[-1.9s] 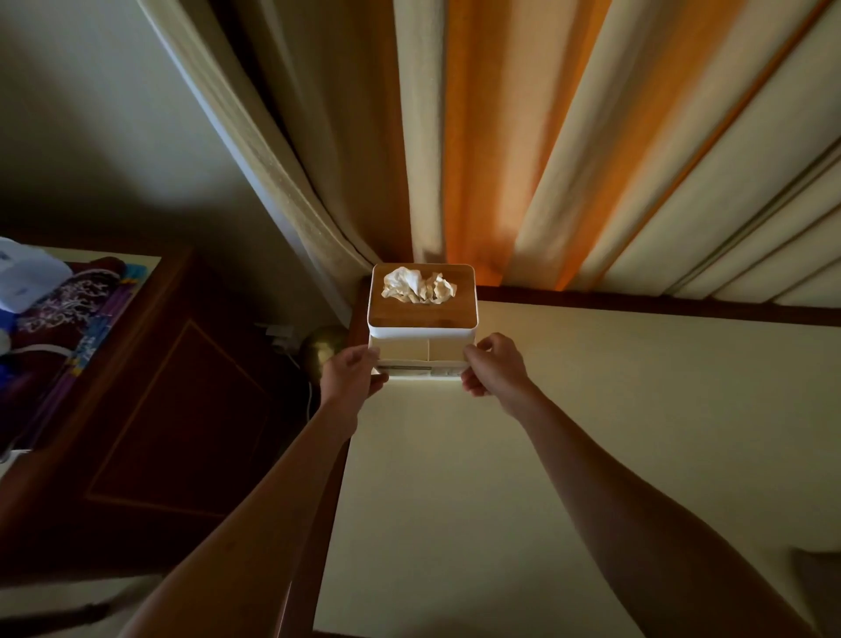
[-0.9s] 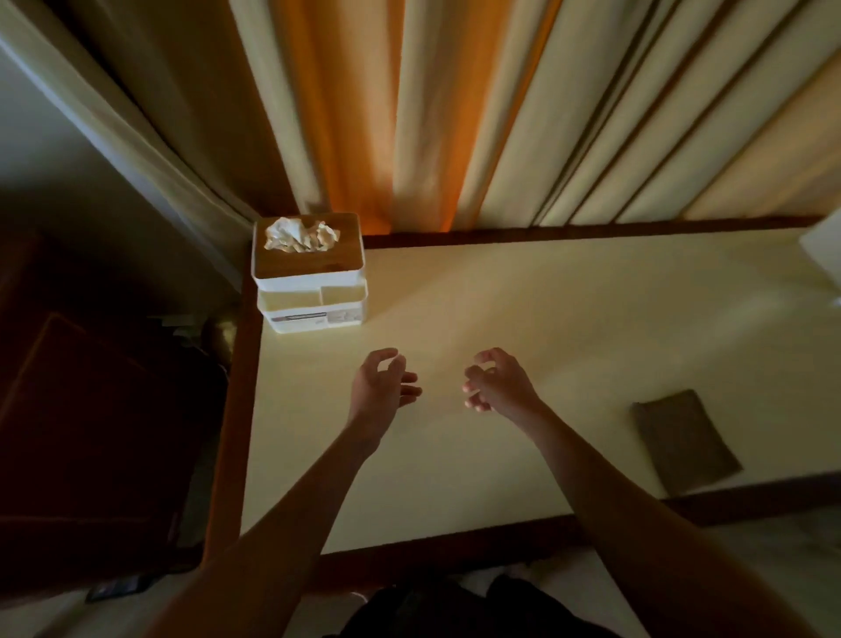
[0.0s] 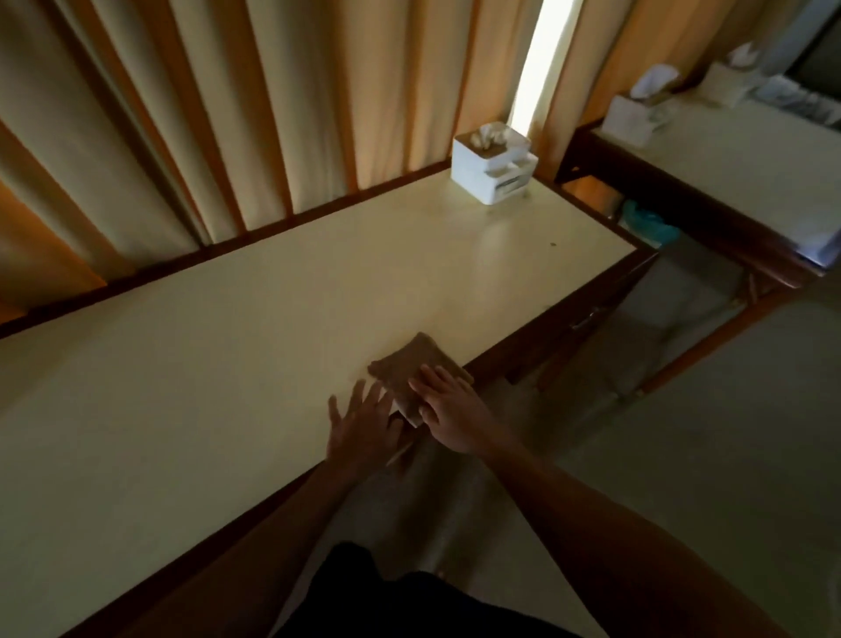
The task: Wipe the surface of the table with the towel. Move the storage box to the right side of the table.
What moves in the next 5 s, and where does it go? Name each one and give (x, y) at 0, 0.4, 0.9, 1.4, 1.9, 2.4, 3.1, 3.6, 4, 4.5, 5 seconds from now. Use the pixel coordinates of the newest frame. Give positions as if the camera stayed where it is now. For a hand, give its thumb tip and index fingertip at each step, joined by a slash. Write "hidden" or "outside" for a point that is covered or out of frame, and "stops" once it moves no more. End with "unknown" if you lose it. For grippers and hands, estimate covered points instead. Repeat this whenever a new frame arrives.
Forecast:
white tissue storage box with wooden lid: (493, 163) (493, 163) (493, 163) (493, 163) (493, 163) (487, 171) (460, 194) (457, 245) (462, 251) stops
brown folded towel: (418, 375) (483, 332) (539, 268) (556, 254) (570, 244) (570, 244) (570, 244) (570, 244) (570, 244) (570, 244) (565, 249)
left hand: (401, 414)/(389, 381) (473, 358)/(463, 332) (531, 297)/(511, 296) (546, 275)/(532, 274) (530, 220)/(527, 228) (492, 175)/(492, 183) (462, 212)/(479, 210) (454, 276)/(476, 264) (449, 285)/(457, 286) (543, 283)/(537, 276) (550, 237)/(528, 230)
right hand: (419, 404)/(411, 373) (490, 352)/(481, 326) (546, 283)/(538, 263) (562, 270)/(553, 252) (565, 197)/(556, 194) (532, 157)/(531, 171) (511, 194)/(500, 200) (507, 254)/(497, 257) (514, 252)/(505, 259) (581, 236)/(570, 242) (587, 223)/(578, 233)

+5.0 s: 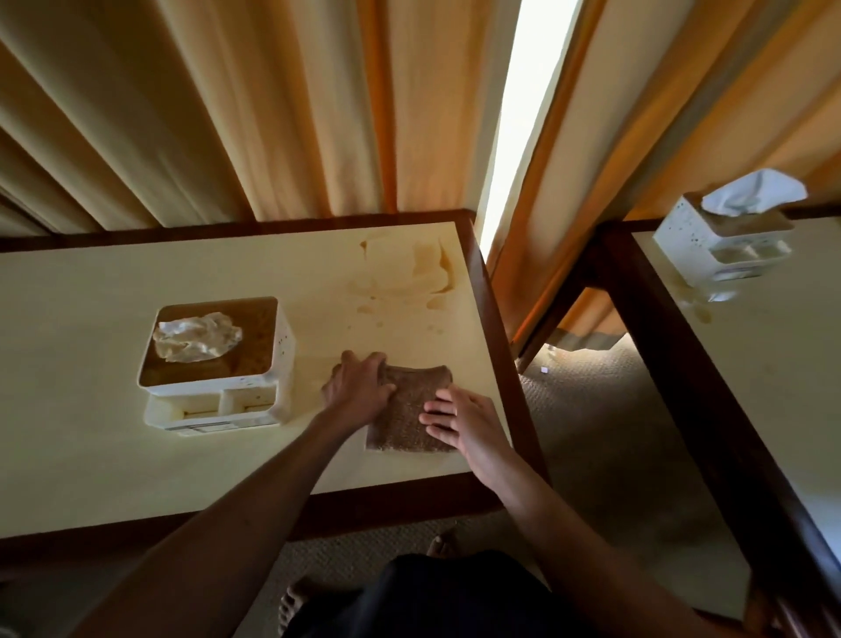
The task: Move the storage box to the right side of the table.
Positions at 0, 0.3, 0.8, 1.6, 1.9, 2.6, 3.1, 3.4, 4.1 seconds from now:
brown folded towel: (410, 408) (410, 413) (432, 389) (361, 367) (301, 308) (294, 307) (294, 321) (280, 341) (288, 426)
left hand: (394, 382)/(381, 356) (399, 391)/(392, 390) (430, 391)/(443, 353) (305, 377)/(293, 309) (263, 397)/(268, 303) (260, 386)/(270, 291) (260, 392)/(268, 305) (258, 392)/(266, 310) (253, 390)/(273, 302)
right hand: (451, 388)/(433, 396) (450, 385)/(434, 397) (467, 356)/(409, 367) (385, 336)/(345, 346) (313, 283)/(277, 297) (267, 300)/(259, 322) (265, 313)/(259, 325) (256, 319)/(249, 324) (286, 419)/(284, 403)

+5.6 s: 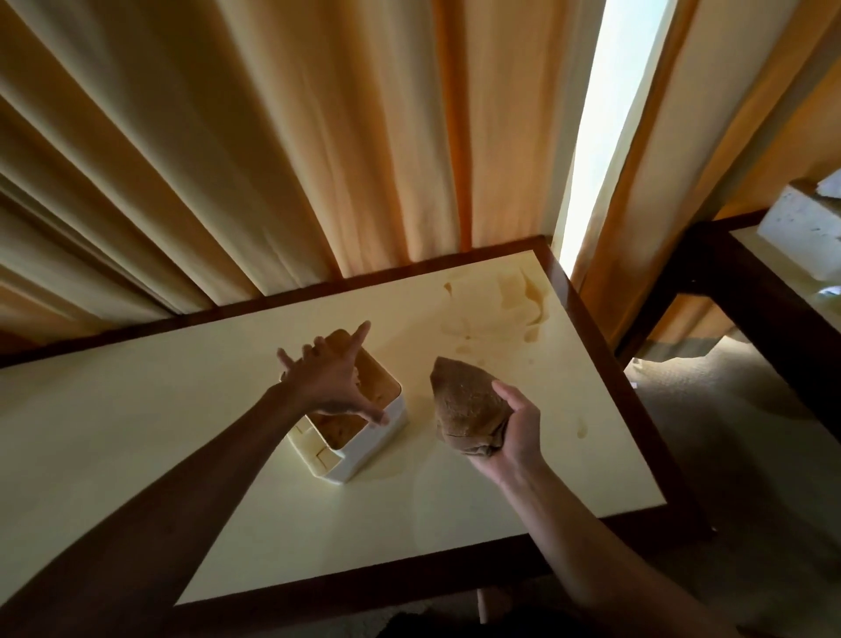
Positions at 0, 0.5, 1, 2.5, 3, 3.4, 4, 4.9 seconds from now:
white tissue storage box with wooden lid: (344, 408) (362, 390) (355, 385) (353, 384) (353, 382) (350, 387) (350, 400) (361, 418)
brown folded towel: (468, 406) (457, 389) (416, 410) (412, 408) (405, 393) (413, 423) (406, 449) (468, 433)
left hand: (388, 421)/(365, 316) (380, 446)/(386, 326) (382, 443)/(376, 327) (386, 436)/(378, 330) (387, 439)/(375, 325) (382, 441)/(374, 326) (383, 443)/(376, 331) (413, 386)/(345, 306)
right hand: (488, 385)/(470, 378) (447, 388)/(441, 396) (396, 401)/(395, 377) (387, 404)/(397, 375) (384, 373)/(387, 345) (390, 381)/(394, 367) (409, 456)/(404, 434) (480, 445)/(471, 422)

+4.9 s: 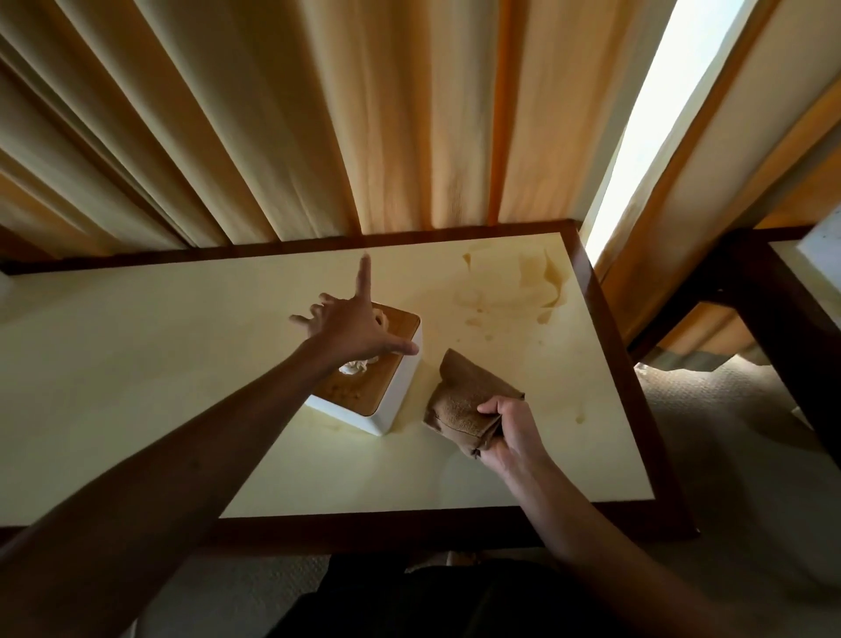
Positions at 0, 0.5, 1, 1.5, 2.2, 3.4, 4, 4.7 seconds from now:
white tissue storage box with wooden lid: (364, 368) (365, 361) (350, 344) (350, 340) (352, 340) (356, 357) (355, 353) (358, 349)
brown folded towel: (468, 401) (470, 383) (449, 343) (417, 352) (395, 302) (467, 358) (460, 341) (432, 374)
left hand: (420, 346)/(363, 255) (405, 371)/(399, 264) (371, 386)/(383, 294) (374, 384)/(385, 302) (378, 385)/(393, 302) (343, 407)/(401, 313) (378, 391)/(383, 280) (379, 401)/(388, 288)
right hand: (478, 414)/(473, 391) (478, 396)/(472, 368) (450, 334)/(437, 328) (393, 331)/(394, 310) (398, 279)/(393, 291) (491, 352)/(476, 336) (484, 333)/(467, 317) (401, 355)/(420, 332)

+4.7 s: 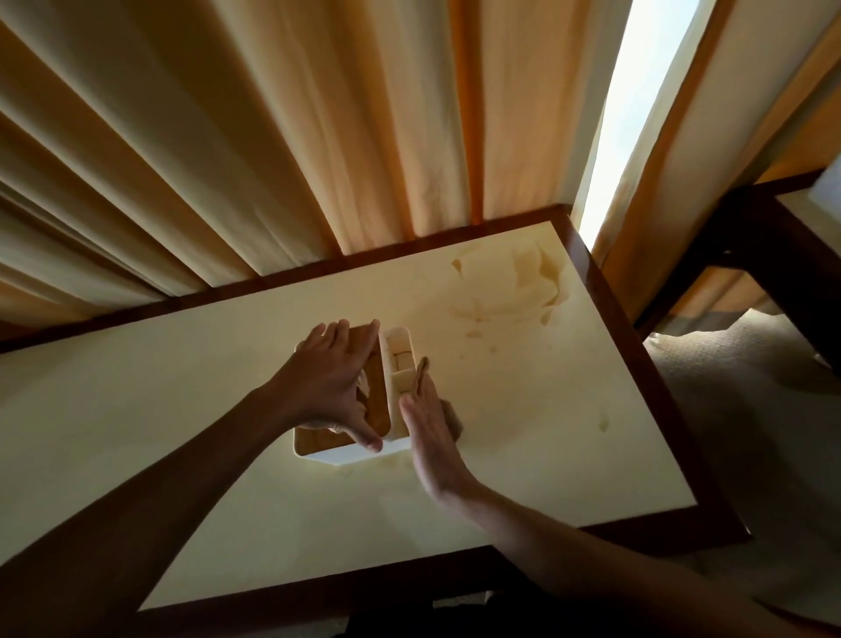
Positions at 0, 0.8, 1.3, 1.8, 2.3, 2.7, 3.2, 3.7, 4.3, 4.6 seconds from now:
white tissue storage box with wooden lid: (355, 393) (359, 393) (350, 387) (349, 386) (382, 404) (379, 402) (381, 399) (379, 403) (365, 380) (370, 379)
brown folded towel: (438, 408) (424, 373) (481, 411) (469, 424) (482, 363) (405, 352) (400, 346) (391, 348) (407, 381) (417, 395)
left hand: (385, 449)/(377, 320) (385, 447)/(380, 321) (376, 430)/(391, 309) (398, 380)/(326, 311) (401, 425)/(369, 329) (384, 431)/(317, 333) (382, 429)/(310, 343) (381, 430)/(310, 340) (369, 410)/(300, 323) (371, 411)/(304, 324)
right hand: (401, 395)/(418, 362) (396, 375)/(407, 343) (518, 376)/(477, 382) (470, 400)/(461, 390) (484, 358)/(471, 365) (395, 362)/(381, 329) (395, 360)/(382, 328) (394, 365)/(367, 337) (415, 407)/(401, 369) (398, 414)/(389, 381)

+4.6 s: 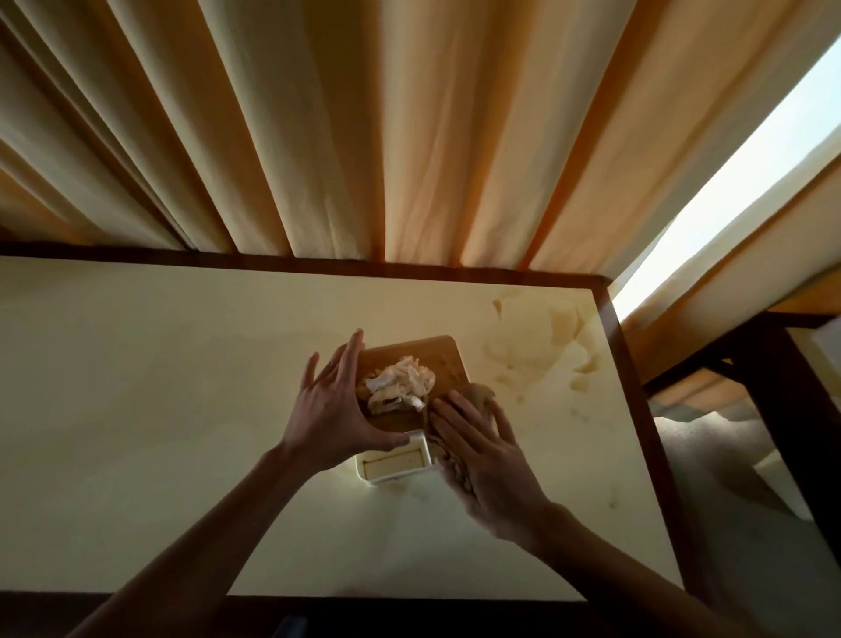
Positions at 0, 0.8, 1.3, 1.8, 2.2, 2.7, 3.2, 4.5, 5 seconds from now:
white tissue storage box with wooden lid: (411, 404) (412, 407) (410, 407) (411, 408) (410, 409) (411, 410) (413, 411) (430, 410) (437, 404)
brown folded towel: (460, 434) (453, 377) (454, 358) (494, 404) (491, 403) (489, 409) (490, 414) (460, 439) (394, 456)
left hand: (413, 440)/(357, 329) (411, 441)/(360, 331) (406, 442)/(363, 339) (430, 416)/(421, 348) (429, 384)/(427, 378) (375, 415)/(384, 352) (393, 385)/(393, 376) (419, 464)/(359, 363) (401, 435)/(357, 384)
right hand: (439, 449)/(431, 411) (447, 388)/(440, 346) (445, 363)/(437, 335) (514, 385)/(491, 381) (510, 382)/(486, 383) (505, 387)/(484, 388) (503, 393)/(483, 395) (446, 458)/(444, 422) (373, 464)/(381, 431)

